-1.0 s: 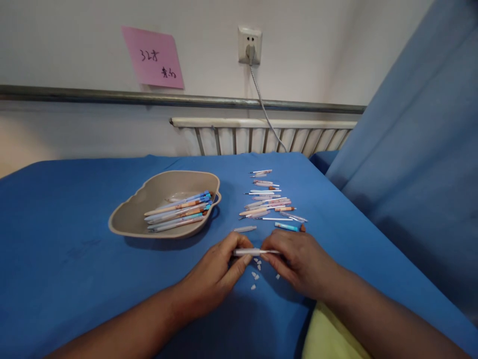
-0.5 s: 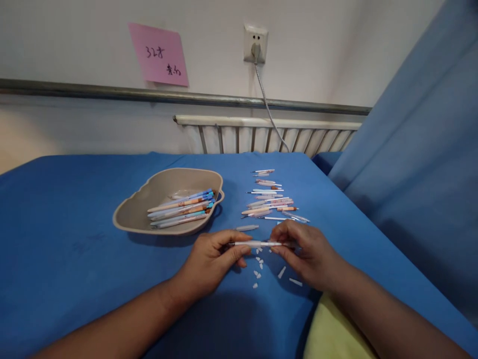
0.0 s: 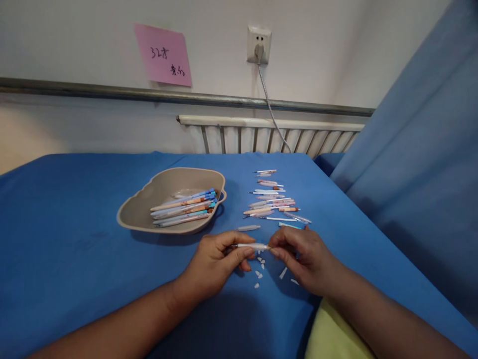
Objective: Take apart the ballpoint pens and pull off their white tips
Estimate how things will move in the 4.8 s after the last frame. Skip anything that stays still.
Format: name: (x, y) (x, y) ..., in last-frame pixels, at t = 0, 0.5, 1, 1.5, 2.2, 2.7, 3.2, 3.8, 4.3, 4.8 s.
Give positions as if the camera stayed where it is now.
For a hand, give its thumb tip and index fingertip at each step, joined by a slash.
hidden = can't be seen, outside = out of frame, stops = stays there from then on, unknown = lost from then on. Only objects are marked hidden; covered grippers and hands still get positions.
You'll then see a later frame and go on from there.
left hand: (253, 249)/(256, 244) (255, 248)/(255, 247) (254, 246)/(253, 245) (254, 254)/(256, 250) (254, 254)/(253, 248) (257, 254)/(256, 238) (255, 247)/(252, 239) (254, 245)/(248, 248) (253, 244)/(249, 245) (249, 239)/(245, 241)
right hand: (276, 251)/(271, 252) (272, 254)/(270, 250) (269, 253)/(270, 246) (269, 251)/(273, 260) (270, 250)/(271, 258) (270, 247)/(274, 259) (271, 248)/(272, 258) (270, 249)/(273, 258) (270, 248)/(272, 257) (276, 231)/(272, 245)

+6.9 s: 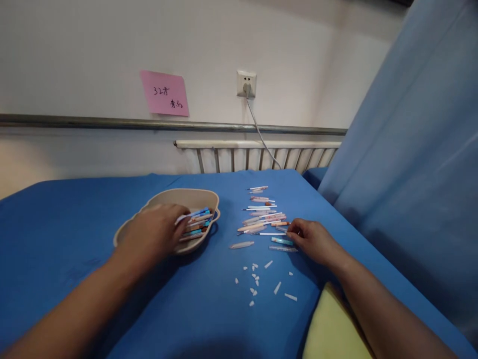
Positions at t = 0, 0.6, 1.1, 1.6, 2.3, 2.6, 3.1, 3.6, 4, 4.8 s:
translucent gray pen grip section: (241, 244) (248, 247) (245, 251) (233, 240) (230, 248) (230, 243) (236, 247) stops
white ink refill: (272, 234) (273, 234) (273, 239) (271, 236) (260, 250) (266, 241) (265, 244) (265, 244) stops
left hand: (194, 224)/(194, 222) (242, 255)/(245, 254) (242, 254)/(243, 255) (234, 243)/(235, 245) (245, 257)/(243, 249) (233, 244)/(236, 253) (237, 250)/(241, 254) (237, 250)/(242, 255) (238, 253)/(243, 256) (239, 254)/(243, 256)
right hand: (289, 233)/(289, 236) (283, 235)/(279, 237) (286, 242)/(282, 242) (284, 239)/(282, 244) (275, 251)/(275, 256) (282, 244)/(278, 247) (281, 245)/(279, 250) (280, 246)/(280, 252) stops

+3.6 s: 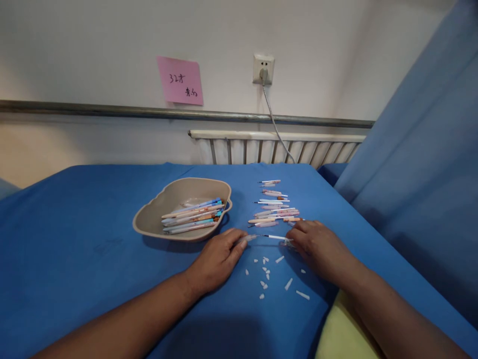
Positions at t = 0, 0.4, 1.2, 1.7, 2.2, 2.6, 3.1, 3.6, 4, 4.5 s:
translucent gray pen grip section: (249, 238) (249, 240) (250, 241) (251, 244) (251, 247) (262, 259) (259, 275) hidden hidden hidden
white ink refill: (279, 237) (278, 239) (276, 240) (276, 243) (270, 248) (272, 253) (274, 260) (271, 254) (262, 245) (262, 244)
clear patterned pen barrel: hidden hidden hidden hidden hidden hidden hidden hidden (293, 245) (283, 241)
left hand: (248, 241)/(253, 246) (249, 243)/(253, 247) (250, 244)/(254, 247) (251, 248)/(256, 248) (254, 251)/(260, 252) (269, 261)/(270, 273) (271, 266)/(277, 268) (267, 257)/(267, 266) (259, 248)/(257, 256) (260, 249)/(257, 257)
right hand: (292, 240)/(292, 246) (293, 240)/(293, 247) (293, 242)/(293, 248) (292, 243)/(292, 249) (293, 252)/(283, 253) (277, 250)/(267, 246) (286, 250)/(265, 235) (296, 240)/(271, 226) (301, 236)/(299, 239) (297, 248)/(295, 250)

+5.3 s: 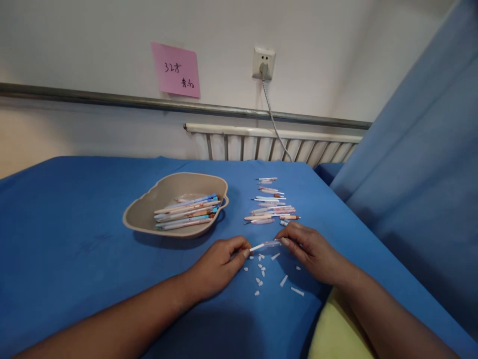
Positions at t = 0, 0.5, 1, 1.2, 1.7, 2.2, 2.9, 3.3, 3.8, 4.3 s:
clear patterned pen barrel: (273, 243) (269, 252) (269, 249) (270, 250) (272, 254) (272, 255) (267, 263) (266, 259) (264, 257) (263, 257)
left hand: (252, 252)/(251, 263) (252, 262)/(257, 245) (252, 254)/(251, 255) (251, 256)/(252, 256) (253, 260)/(255, 261) (255, 263)/(255, 262) (260, 268)/(260, 267) (259, 265)/(258, 264) (257, 264)/(257, 263) (256, 262)/(256, 261)
right hand: (282, 242)/(277, 247) (275, 254)/(270, 257) (275, 254)/(272, 256) (275, 253)/(273, 256) (276, 258)/(271, 260) (271, 261)/(269, 262) (268, 264)/(267, 268) (269, 262)/(268, 265) stops

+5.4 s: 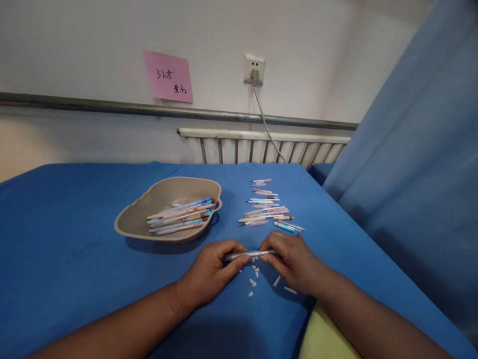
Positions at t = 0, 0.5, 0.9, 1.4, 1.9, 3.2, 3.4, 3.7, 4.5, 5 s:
translucent gray pen grip section: (236, 256) (235, 251) (237, 253) (244, 260) (205, 226) hidden hidden hidden hidden hidden
clear patterned pen barrel: (261, 253) (258, 246) (259, 242) (264, 248) (233, 215) hidden hidden hidden hidden hidden
pink pen with orange end: hidden hidden (253, 219) (253, 219) (253, 219) (253, 219) (253, 219) (257, 221) (197, 216) (199, 212)
left hand: (249, 259)/(249, 261) (245, 250)/(245, 249) (245, 248)/(245, 254) (249, 262)/(252, 257) (213, 228)/(218, 223) (249, 254)/(252, 256) (255, 255)/(258, 257) (249, 240)/(258, 229) (223, 229)/(229, 229) (191, 215)/(187, 217)
right hand: (264, 258)/(262, 259) (269, 244)/(264, 240) (273, 231)/(276, 240) (272, 230)/(285, 248) (281, 226)/(274, 242) (296, 221)/(294, 227) (288, 228)/(286, 230) (284, 232)/(283, 236) (292, 241)/(296, 246) (293, 248)/(294, 252)

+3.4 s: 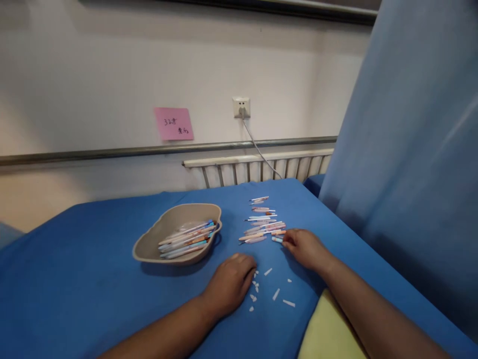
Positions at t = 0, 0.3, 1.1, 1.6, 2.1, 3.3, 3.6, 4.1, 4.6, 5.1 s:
pink pen with orange end: (253, 235) (257, 237) (203, 237) (205, 233) (204, 219) (263, 250) (263, 249) (262, 250) (209, 218) hidden
left hand: (255, 270)/(259, 272) (250, 256)/(257, 244) (225, 247)/(230, 246) (198, 237)/(195, 240) (200, 229)/(199, 233) (257, 257)/(259, 262) (256, 255)/(258, 258) (255, 253)/(258, 256) (206, 224)/(206, 226) unknown
right hand: (286, 242)/(285, 244) (282, 246)/(282, 249) (292, 254)/(297, 259) (293, 261)/(294, 265) (269, 240)/(268, 243) (280, 234)/(275, 241) (279, 238)/(275, 240) (278, 236)/(276, 242) (285, 246)/(290, 255) (292, 237)/(295, 243)

